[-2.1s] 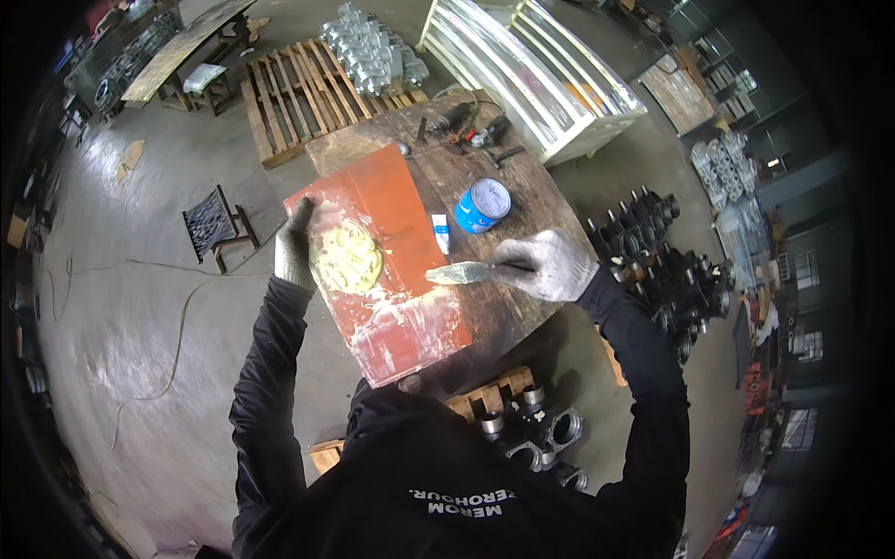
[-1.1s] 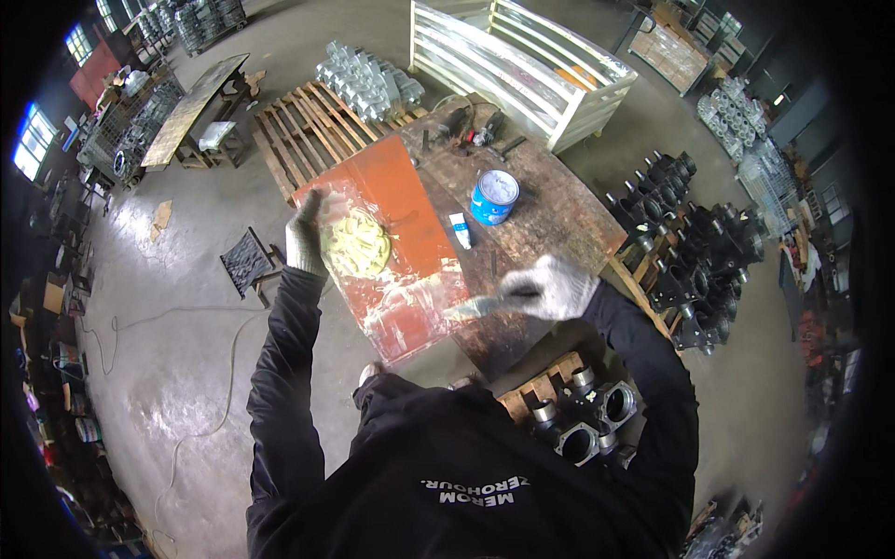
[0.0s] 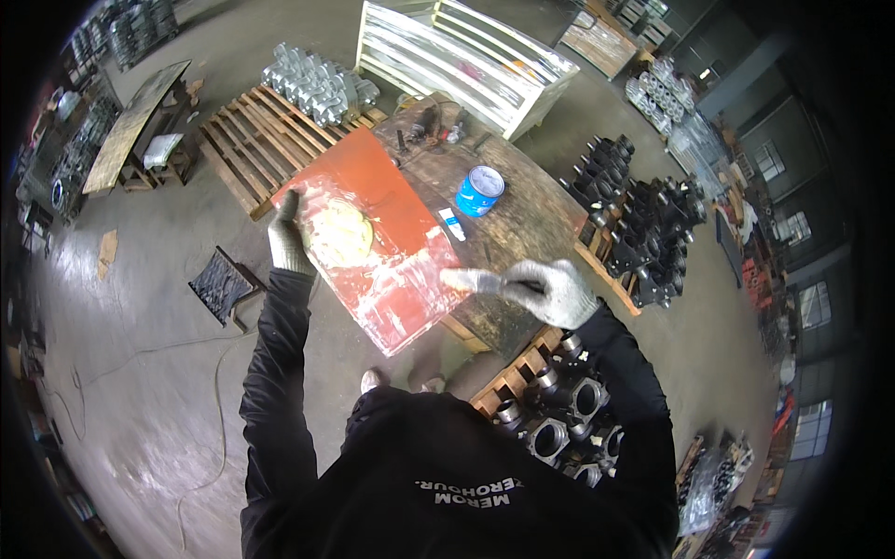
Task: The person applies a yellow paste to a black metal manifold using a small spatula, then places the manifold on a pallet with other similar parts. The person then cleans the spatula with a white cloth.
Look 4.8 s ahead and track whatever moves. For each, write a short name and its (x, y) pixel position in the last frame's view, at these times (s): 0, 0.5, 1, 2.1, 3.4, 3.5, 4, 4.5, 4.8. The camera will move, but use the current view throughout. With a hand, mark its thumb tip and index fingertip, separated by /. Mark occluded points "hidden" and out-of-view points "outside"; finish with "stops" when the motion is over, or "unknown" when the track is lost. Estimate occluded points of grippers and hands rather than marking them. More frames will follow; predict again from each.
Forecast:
red mixing board with yellow paste: (371, 238) (373, 228) (371, 206) (401, 215) (405, 206) (404, 207) (401, 208) (408, 211) (409, 214)
metal spatula with dark handle: (487, 282) (482, 282) (502, 238) (491, 233) (527, 214) (525, 226) (498, 287) (499, 254) (523, 223)
left hand: (289, 191)/(310, 187) (283, 196)/(300, 188) (280, 193)/(301, 184) (339, 223)/(362, 206) (306, 200)/(332, 188) (304, 199)/(331, 186) (305, 204)/(326, 191) (312, 202)/(333, 189) (316, 207)/(336, 195)
right hand: (507, 292)/(507, 281) (495, 296)/(500, 287) (516, 257)/(521, 248) (504, 250)/(506, 244) (539, 233)/(548, 219) (539, 242)/(546, 226) (514, 300)/(514, 286) (515, 270)/(518, 258) (537, 250)/(541, 231)

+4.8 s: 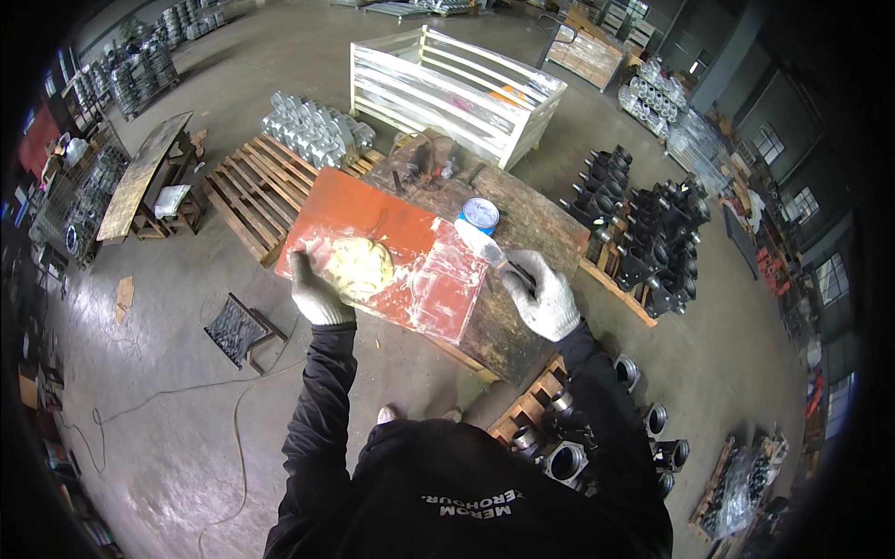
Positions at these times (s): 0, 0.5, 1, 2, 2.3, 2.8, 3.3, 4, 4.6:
red mixing board with yellow paste: (385, 254) (386, 253) (385, 248) (387, 245) (389, 244) (386, 232) (377, 232) (379, 248) (365, 246)
metal spatula with dark handle: (491, 253) (465, 278) (469, 265) (455, 279) (452, 292) (503, 275) (454, 283) (493, 246) (458, 322)
left hand: (297, 253)/(316, 241) (295, 249)/(315, 236) (297, 252)/(319, 237) (298, 251)/(324, 234) (302, 252)/(327, 234) (303, 263)/(323, 237) (313, 269)/(335, 243) (283, 251)/(314, 233) (274, 251)/(295, 236)
right hand: (507, 278)/(510, 260) (486, 299)/(485, 285) (493, 286)/(492, 270) (479, 304)/(477, 286) (476, 314)/(471, 295) (516, 299)/(520, 283) (461, 310)/(465, 299) (511, 270)/(513, 252) (479, 336)/(476, 321)

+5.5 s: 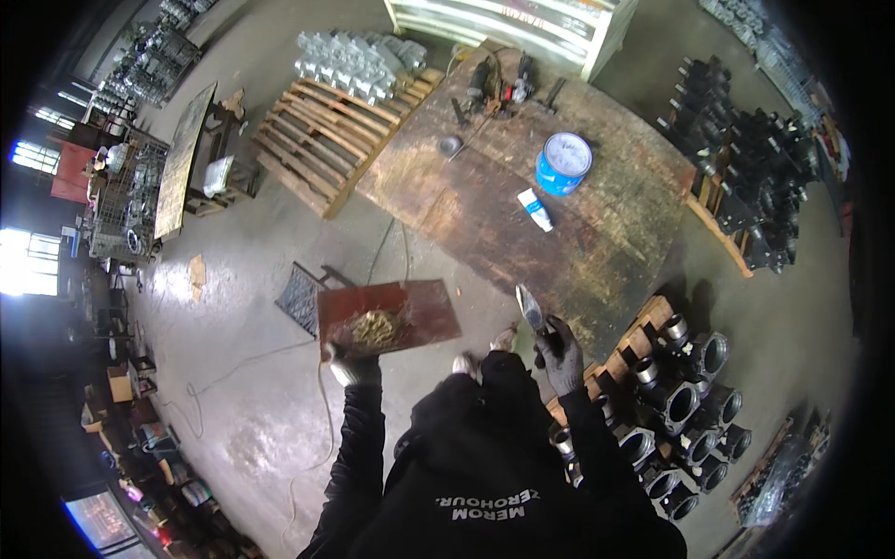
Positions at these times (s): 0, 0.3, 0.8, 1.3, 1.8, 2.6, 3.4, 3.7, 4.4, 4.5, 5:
red mixing board with yellow paste: (387, 317) (416, 263) (405, 210) (349, 213) (348, 249) (404, 198) (401, 186) stops
metal spatula with dark handle: (534, 313) (474, 277) (392, 234) (399, 293) (407, 321) (415, 263) (376, 243) (366, 269) (375, 268) (381, 270) (399, 263)
small flat scraper blade: hidden hidden hidden hidden hidden hidden hidden hidden (487, 281) (490, 281) (436, 269)
left hand: (324, 340)/(342, 319) (362, 290)/(385, 272) (359, 225)/(385, 213) (326, 237)/(337, 219) (307, 247)/(328, 240) (375, 189)/(380, 201) (363, 259)/(372, 255) (354, 269)/(357, 272) (360, 263)/(366, 266) (361, 266)/(370, 266) (376, 262)/(386, 262)
right hand: (538, 334)/(544, 322) (489, 303)/(489, 290) (392, 264)/(391, 233) (397, 334)/(400, 307) (394, 347)/(413, 342) (402, 265)/(409, 267) (568, 262)/(582, 263) (579, 253)/(589, 247) (483, 290)/(497, 281) (491, 292)/(494, 281) (424, 273)/(430, 272)

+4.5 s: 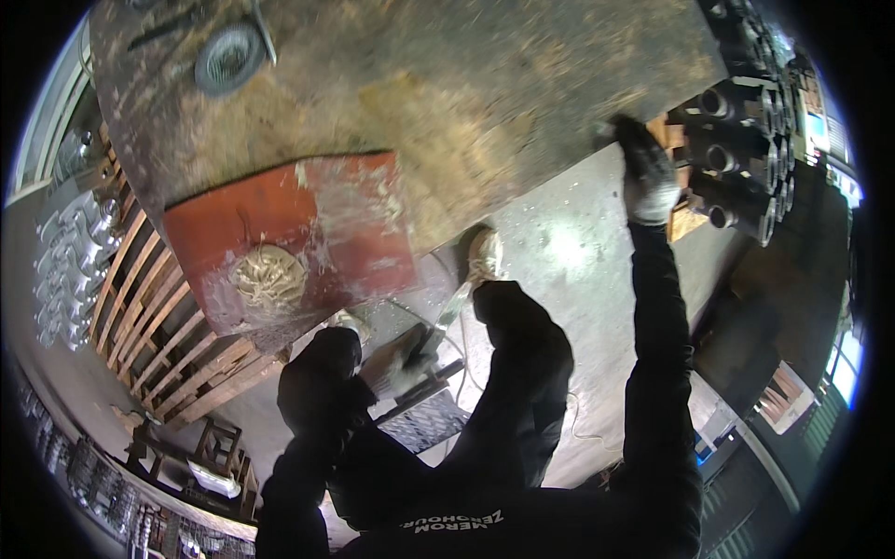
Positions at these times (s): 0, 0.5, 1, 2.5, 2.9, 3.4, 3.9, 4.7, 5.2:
metal spatula with dark handle: (443, 321) (446, 286) (426, 376) (435, 393) (442, 407) (439, 397) (448, 403) (410, 380) (445, 384)
small flat scraper blade: (606, 133) (554, 232) (457, 409) (430, 429) (435, 433) (443, 418) (447, 431) (551, 375) (438, 401)
left hand: (430, 360)/(428, 339) (425, 326)/(434, 308) (420, 400)/(422, 382) (426, 417)/(414, 404) (436, 426)/(417, 421) (439, 415)/(424, 404) (443, 421)/(434, 405) (421, 397)/(405, 381) (448, 406)/(431, 386)
right hand: (628, 145)/(621, 127) (549, 262)/(544, 245) (470, 421)/(457, 406) (448, 431)/(444, 427) (458, 436)/(446, 426) (461, 424)/(450, 417) (467, 433)/(458, 427) (556, 385)/(544, 377) (458, 405)/(450, 401)

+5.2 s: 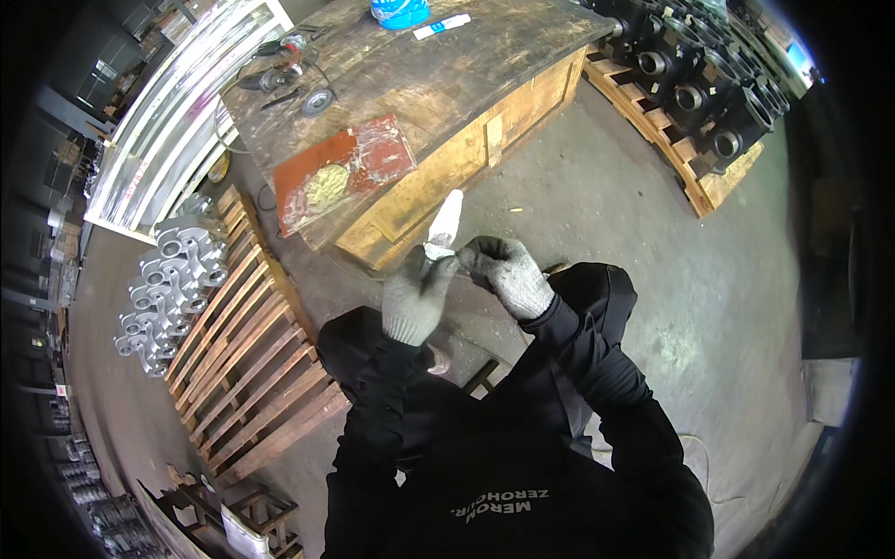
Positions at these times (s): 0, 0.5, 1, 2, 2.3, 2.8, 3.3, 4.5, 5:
metal spatula with dark handle: (443, 229) (421, 248) (448, 248) (444, 225) (444, 225) (447, 223) (442, 231) (447, 220) (447, 223)
small flat scraper blade: (441, 252) (519, 175) (481, 217) (448, 260) (466, 230) (447, 252) (477, 207) (454, 252) (451, 257)
left hand: (454, 261)/(439, 253) (435, 278)/(421, 275) (449, 283)/(442, 275) (433, 274)/(438, 263) (436, 277)/(434, 258) (441, 276)/(434, 258) (448, 282)/(427, 266) (446, 268)/(423, 248) (451, 273)/(428, 255)
right hand: (462, 253)/(460, 266) (535, 193)/(524, 194) (496, 226)/(489, 228) (469, 260)/(462, 273) (483, 237)/(476, 245) (467, 252)/(457, 261) (497, 212)/(487, 220) (480, 249)/(472, 264) (472, 247)/(463, 255)

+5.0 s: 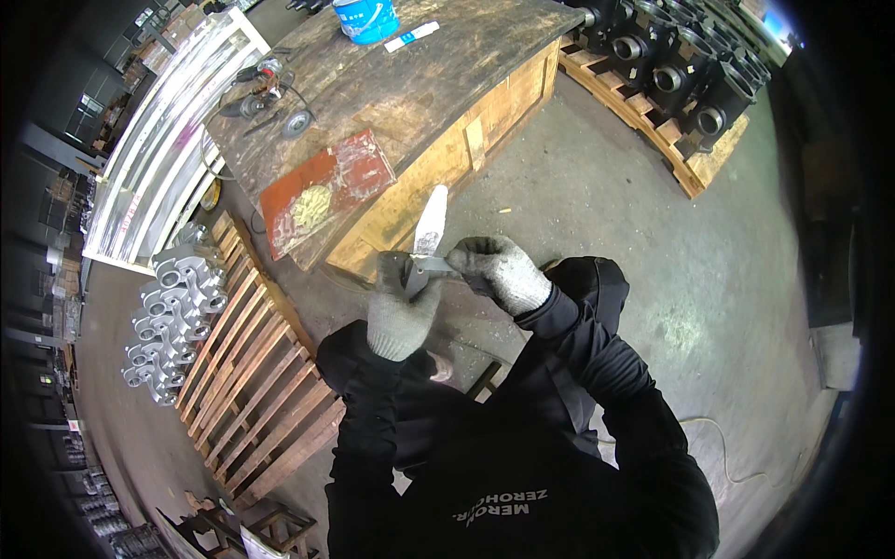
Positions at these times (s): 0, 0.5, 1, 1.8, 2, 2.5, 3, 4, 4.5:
small flat scraper blade: (435, 266) (441, 243) (434, 246) (438, 237) (445, 224) (434, 252) (459, 188) (421, 263) (422, 260)
left hand: (437, 282)/(413, 266) (428, 284)/(410, 275) (426, 281)/(410, 273) (428, 277)/(415, 271) (434, 285)/(418, 280) (428, 278)/(431, 274) (424, 286)/(437, 278) (431, 276)/(423, 260) (428, 271)/(417, 263)
right hand: (453, 254)/(447, 263) (457, 234)/(453, 245) (454, 238)/(451, 250) (459, 238)/(459, 250) (467, 220)/(465, 232) (453, 248)/(452, 262) (478, 188)/(472, 200) (444, 261)/(440, 265) (441, 256)/(442, 265)

